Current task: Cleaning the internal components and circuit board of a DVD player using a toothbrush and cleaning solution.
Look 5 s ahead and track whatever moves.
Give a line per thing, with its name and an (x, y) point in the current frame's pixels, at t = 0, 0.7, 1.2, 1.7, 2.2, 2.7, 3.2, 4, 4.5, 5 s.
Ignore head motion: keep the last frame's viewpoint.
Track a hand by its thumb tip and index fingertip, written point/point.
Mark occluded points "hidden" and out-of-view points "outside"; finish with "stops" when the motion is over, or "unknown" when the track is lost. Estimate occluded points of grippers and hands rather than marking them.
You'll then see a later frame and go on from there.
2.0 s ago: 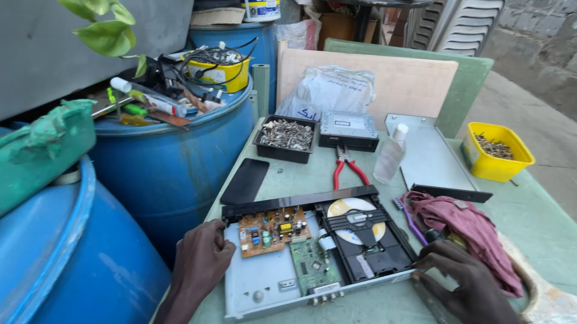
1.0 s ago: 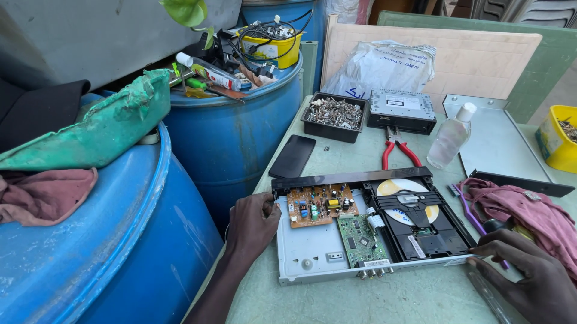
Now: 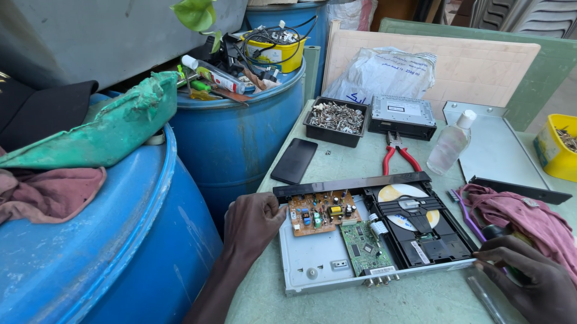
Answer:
left hand: (284, 209)/(274, 220) (339, 224)/(345, 216) (345, 209)/(363, 203) (345, 219)/(368, 205) (341, 221)/(363, 199) (341, 223)/(363, 200) (340, 223)/(364, 200) (340, 221)/(365, 200) (340, 220)/(364, 198) (341, 220)/(362, 195)
right hand: (480, 269)/(475, 263) (473, 258)/(466, 252) (371, 225)/(377, 228) (370, 226)/(369, 222) (365, 228)/(362, 223) (363, 228)/(359, 224) (365, 231)/(363, 226) (369, 225)/(368, 228) (368, 227)/(369, 227) (370, 224)/(374, 227)

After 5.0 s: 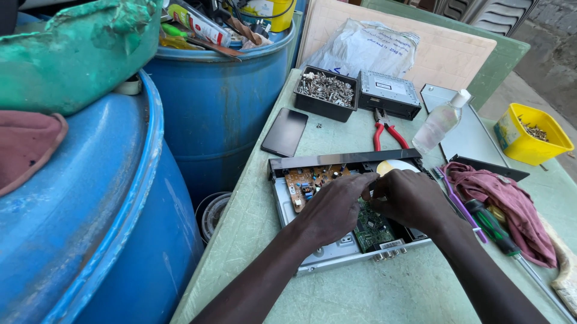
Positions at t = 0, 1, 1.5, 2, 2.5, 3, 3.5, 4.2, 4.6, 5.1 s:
left hand: (355, 197)/(377, 170) (353, 196)/(375, 168) (354, 195)/(375, 169) (353, 195)/(374, 168) (350, 188)/(370, 157) (339, 184)/(359, 149) (331, 182)/(347, 142) (331, 181)/(347, 142) (330, 179)/(347, 141) (327, 180)/(341, 142)
right hand: (376, 201)/(379, 204) (373, 199)/(377, 202) (374, 198)/(384, 206) (372, 203)/(374, 196) (371, 182)/(371, 186) (371, 188)/(385, 198) (366, 190)/(375, 194) (365, 194)/(373, 195) (365, 194)/(374, 191) (368, 187)/(378, 196)

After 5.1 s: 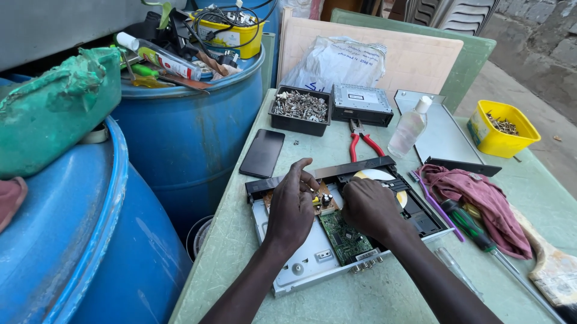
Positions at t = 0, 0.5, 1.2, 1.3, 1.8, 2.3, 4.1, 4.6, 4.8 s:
black power cord with plug and white connector: (225, 27) (225, 27) (225, 27) (225, 27) (225, 27) (225, 27) (220, 17) outside outside
left hand: (299, 199)/(309, 160) (294, 196)/(302, 158) (291, 196)/(301, 160) (291, 196)/(301, 160) (292, 193)/(299, 159) (279, 190)/(281, 174) unknown
right hand: (344, 199)/(355, 207) (344, 199)/(354, 209) (337, 200)/(330, 199) (338, 202)/(331, 202) (339, 199)/(334, 195) (336, 193)/(338, 198) (191, 27)/(196, 37) outside outside

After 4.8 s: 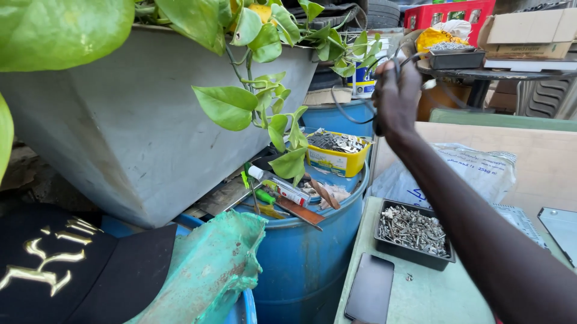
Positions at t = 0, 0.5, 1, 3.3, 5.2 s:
black power cord with plug and white connector: (383, 90) outside hidden outside outside
right hand: (392, 63)/(377, 71) outside unknown

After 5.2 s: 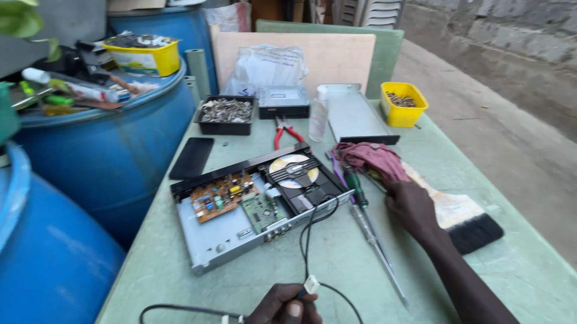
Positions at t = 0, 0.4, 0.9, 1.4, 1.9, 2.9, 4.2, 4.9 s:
black power cord with plug and white connector: (305, 270) (270, 301) outside outside outside outside (274, 221) (273, 223)
long red-handled screwdriver: (376, 183) (372, 182) (470, 294) outside outside outside (363, 189) (348, 202)
left hand: (300, 303)/(314, 298) outside outside outside outside (308, 290)/(329, 270) (264, 173)/(281, 173) (262, 176)/(279, 174)
right hand: (391, 199)/(390, 200) (387, 191)/(391, 194) (438, 295)/(435, 293) outside outside (336, 302)/(330, 297) (283, 182)/(282, 177) (276, 185)/(276, 182)

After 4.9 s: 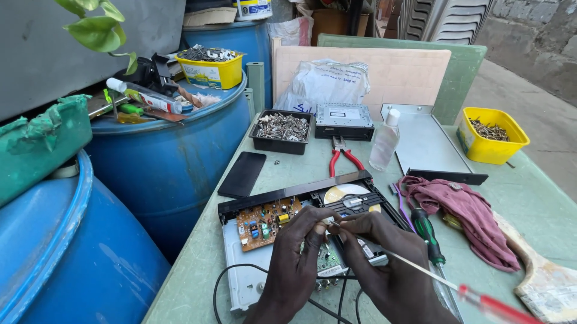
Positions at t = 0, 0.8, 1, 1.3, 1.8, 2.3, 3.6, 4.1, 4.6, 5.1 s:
long red-handled screwdriver: (442, 281) (446, 233) (385, 284) (455, 234) (462, 223) (460, 231) (455, 212) (450, 213) (440, 203) (460, 244)
right hand: (341, 236)/(341, 232) (345, 224)/(339, 226) (339, 242)/(339, 235) (355, 219)/(351, 217) (356, 219)/(350, 216) (352, 225)/(348, 225) (362, 216)/(358, 223) (361, 220)/(355, 226) (364, 212)/(359, 221) (350, 230)/(349, 233)

